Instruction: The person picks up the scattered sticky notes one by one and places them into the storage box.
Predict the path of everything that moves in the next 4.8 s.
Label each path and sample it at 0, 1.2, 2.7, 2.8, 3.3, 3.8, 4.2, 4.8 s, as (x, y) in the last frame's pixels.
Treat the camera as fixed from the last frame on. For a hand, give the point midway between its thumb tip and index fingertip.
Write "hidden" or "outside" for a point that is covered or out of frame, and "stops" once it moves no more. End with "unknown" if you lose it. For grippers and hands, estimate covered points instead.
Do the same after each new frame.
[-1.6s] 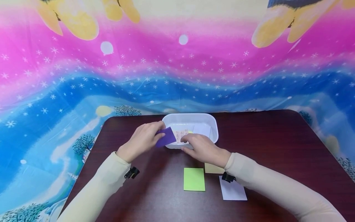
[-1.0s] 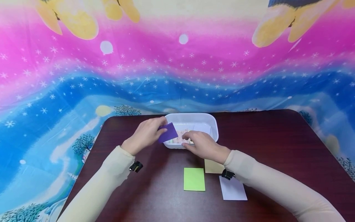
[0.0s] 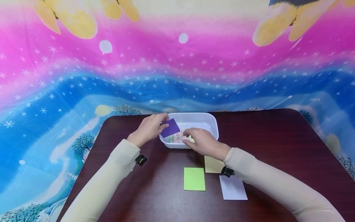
left hand: (170, 124) (175, 126) (178, 122) (178, 122) (178, 120) (177, 122) (177, 123) (179, 126)

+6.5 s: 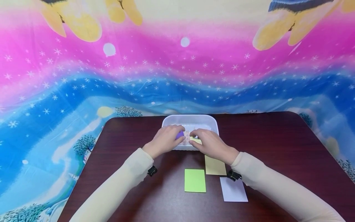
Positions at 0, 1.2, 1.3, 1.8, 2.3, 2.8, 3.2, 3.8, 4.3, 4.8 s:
left hand: (186, 134) (190, 140) (190, 140) (191, 142) (192, 144) (193, 146) (194, 147) (197, 151) (199, 155) (201, 159)
right hand: (191, 140) (196, 143) (196, 144) (199, 144) (201, 145) (203, 148) (205, 151) (209, 152) (211, 156) (213, 158)

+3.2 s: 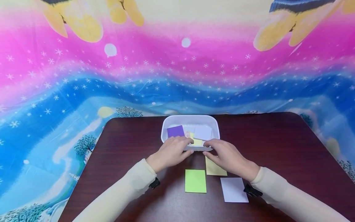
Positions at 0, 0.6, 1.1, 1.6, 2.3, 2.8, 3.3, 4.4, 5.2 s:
left hand: (195, 147) (198, 151) (199, 156) (201, 160) (203, 166) (204, 168) stops
right hand: (206, 151) (209, 153) (212, 156) (214, 158) (217, 158) (218, 161) stops

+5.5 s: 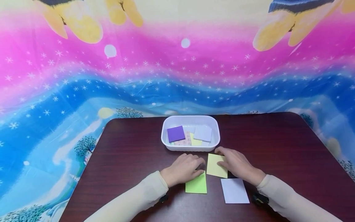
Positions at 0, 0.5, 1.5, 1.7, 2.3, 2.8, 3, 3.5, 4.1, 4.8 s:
pale yellow sticky note pad: (217, 166) (220, 165) (228, 161) (228, 160) (232, 157) (233, 154) (233, 153) (234, 150) (233, 148) (231, 145)
left hand: (205, 169) (208, 167) (214, 167) (215, 166) (216, 165) (218, 162) (217, 161) (217, 158) (215, 151) (214, 147)
right hand: (219, 159) (222, 156) (228, 153) (228, 153) (233, 150) (234, 147) (234, 146) (236, 143) (235, 141) (233, 139)

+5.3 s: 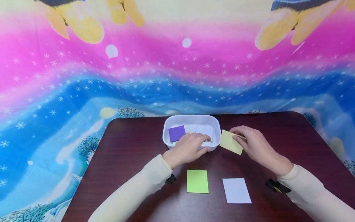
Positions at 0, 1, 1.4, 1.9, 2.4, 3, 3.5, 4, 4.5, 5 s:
pale yellow sticky note pad: (231, 142) (224, 138) (222, 136) (220, 134) (217, 133) (214, 133) (212, 133) (209, 134) (206, 135) (204, 136)
left hand: (212, 145) (207, 139) (206, 138) (205, 137) (203, 136) (200, 135) (199, 134) (197, 134) (194, 133) (192, 134)
right hand: (233, 136) (227, 132) (223, 129) (223, 126) (220, 125) (217, 125) (214, 126) (211, 127) (208, 129) (206, 131)

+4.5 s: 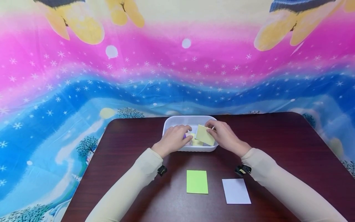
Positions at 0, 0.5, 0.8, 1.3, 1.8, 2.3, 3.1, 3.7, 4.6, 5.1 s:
right hand: (208, 129) (206, 131) (205, 132) (204, 134) (204, 134) (204, 133) (202, 133) stops

